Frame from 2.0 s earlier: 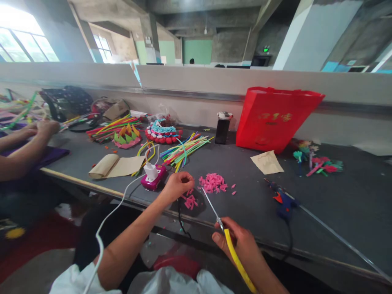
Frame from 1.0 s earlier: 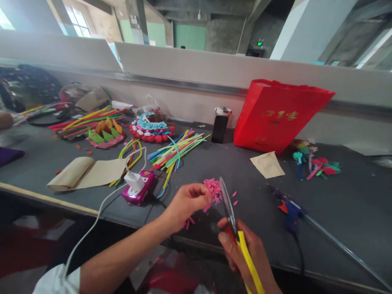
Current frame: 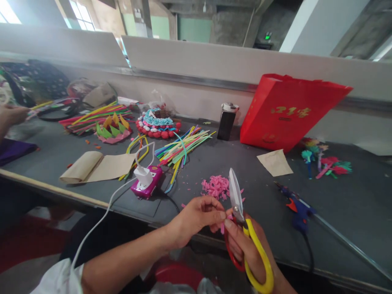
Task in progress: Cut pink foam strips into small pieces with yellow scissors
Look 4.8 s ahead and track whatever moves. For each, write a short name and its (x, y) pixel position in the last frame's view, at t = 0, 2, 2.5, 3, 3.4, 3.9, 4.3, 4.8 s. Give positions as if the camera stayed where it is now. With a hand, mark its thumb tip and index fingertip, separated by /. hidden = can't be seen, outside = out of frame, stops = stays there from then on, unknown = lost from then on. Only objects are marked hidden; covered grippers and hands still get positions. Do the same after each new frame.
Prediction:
scissors with yellow and red handles: (244, 225) (244, 225) (243, 225) (238, 230) (232, 233) stops
small pink foam piece: (228, 216) (226, 214) (224, 217) (211, 194) stops
left hand: (228, 214)/(224, 215) (225, 212)/(222, 218) (225, 221)/(222, 225) (214, 197)/(211, 198) (214, 194)/(210, 195) (214, 196)/(211, 198) stops
right hand: (226, 219)/(226, 222) (228, 216)/(226, 219) (229, 219)/(226, 223) (227, 226)/(227, 216) (221, 233)/(225, 218) (219, 235)/(223, 222) stops

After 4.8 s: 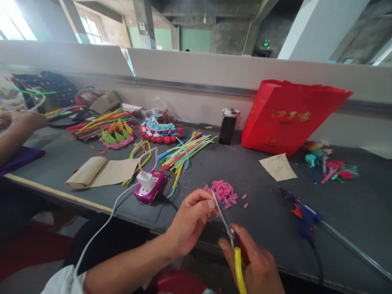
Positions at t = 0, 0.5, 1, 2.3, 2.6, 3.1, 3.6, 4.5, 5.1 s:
scissors with yellow and red handles: (235, 243) (233, 242) (233, 243) (233, 241) (237, 241) (234, 241) (234, 241) (250, 235) (253, 234)
small pink foam piece: (214, 199) (213, 199) (215, 201) (215, 201) (213, 198) (213, 197) (215, 199) (225, 213) (236, 226)
left hand: (216, 203)/(213, 206) (215, 202)/(212, 204) (216, 204)/(213, 206) (215, 203)/(213, 205) (213, 201)/(210, 202) (213, 200)/(210, 202) (215, 200)/(212, 203) (226, 215)/(224, 218) (233, 233)/(239, 233)
right hand: (223, 243)/(225, 231) (221, 244)/(226, 231) (221, 244)/(223, 234) (220, 244)/(222, 239) (223, 240)/(223, 243) (221, 244)/(222, 241) (220, 243)/(222, 242) (234, 231)/(227, 229) (237, 228)/(232, 240)

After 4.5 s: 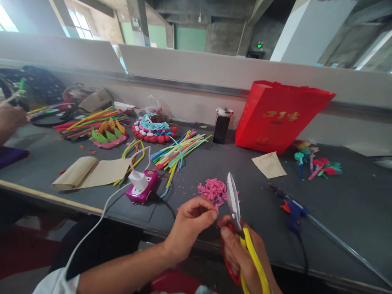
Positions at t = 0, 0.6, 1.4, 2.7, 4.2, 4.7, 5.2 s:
scissors with yellow and red handles: (240, 230) (244, 230) (241, 231) (237, 232) (223, 243) stops
small pink foam piece: (216, 211) (227, 223) (227, 227) (206, 196) (206, 200) stops
left hand: (217, 213)/(216, 216) (224, 229)/(230, 229) (227, 230)/(229, 229) (208, 198)/(206, 203) stops
right hand: (224, 228)/(219, 226) (228, 225)/(224, 236) (228, 228)/(244, 265) (222, 230)/(218, 226) (210, 245)/(213, 234) (211, 244)/(211, 240) (211, 247)/(213, 239)

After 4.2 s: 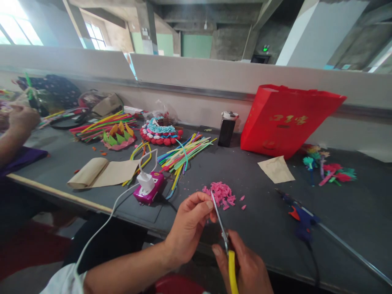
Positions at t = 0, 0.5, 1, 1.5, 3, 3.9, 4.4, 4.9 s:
scissors with yellow and red handles: (228, 247) (229, 245) (229, 246) (231, 245) (233, 234) (232, 236) (231, 235) (228, 234)
small pink foam piece: (212, 202) (212, 202) (213, 202) (212, 201) (208, 196) (211, 198) (210, 200) (205, 196)
left hand: (213, 202)/(212, 207) (212, 202)/(212, 206) (214, 203)/(212, 207) (212, 202)/(212, 205) (213, 197)/(209, 202) (214, 202)/(212, 206) (215, 202)/(212, 205) (210, 199)/(204, 203)
right hand: (215, 248)/(218, 237) (217, 247)/(217, 243) (217, 250)/(218, 242) (219, 248)/(220, 244) (228, 235)/(232, 218) (222, 238)/(222, 228) (221, 237)/(221, 230) (219, 237)/(225, 224)

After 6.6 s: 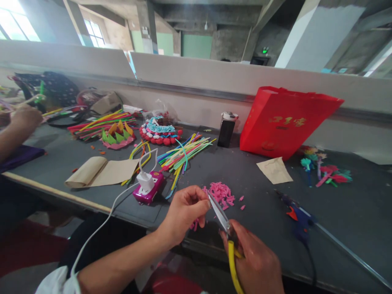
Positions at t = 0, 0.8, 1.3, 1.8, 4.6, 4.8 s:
scissors with yellow and red handles: (232, 236) (243, 233) (266, 235) hidden (247, 220) (250, 212)
small pink foam piece: (208, 199) (203, 191) hidden hidden hidden hidden
small pink foam piece: hidden hidden hidden hidden (227, 217) (231, 210)
left hand: (213, 203)/(206, 205) (206, 194)/(203, 194) (203, 193)/(208, 193) (198, 188)/(199, 189) (224, 222)/(226, 224) (231, 217)/(231, 218)
right hand: (228, 236)/(229, 222) (232, 234)/(235, 224) (249, 229)/(250, 223) unknown

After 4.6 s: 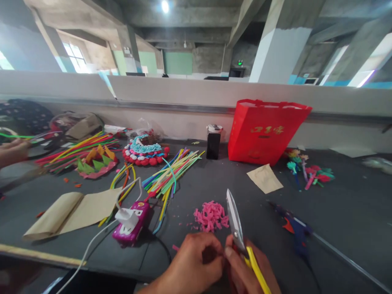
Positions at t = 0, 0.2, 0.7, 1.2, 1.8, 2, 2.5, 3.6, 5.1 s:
scissors with yellow and red handles: (245, 255) (247, 246) (235, 235) (240, 249) (227, 251) (228, 252) (227, 251) (227, 254) (248, 243)
small pink foam piece: (224, 253) (226, 245) (218, 237) (210, 222) (204, 217) (204, 217) (204, 217) (204, 218) (223, 239)
left hand: (221, 260)/(224, 262) (227, 253)/(227, 255) (221, 241)/(218, 244) (213, 228)/(210, 227) (206, 220)/(204, 222) (207, 220)/(205, 222) (207, 220)/(205, 222) (207, 220)/(204, 223) (225, 243)/(224, 245)
right hand: (225, 246)/(225, 256) (229, 238)/(230, 252) (220, 228)/(221, 240) (225, 242)/(225, 233) (222, 253)/(221, 235) (223, 253)/(222, 237) (224, 254)/(222, 237) (227, 255)/(222, 242) (231, 244)/(230, 230)

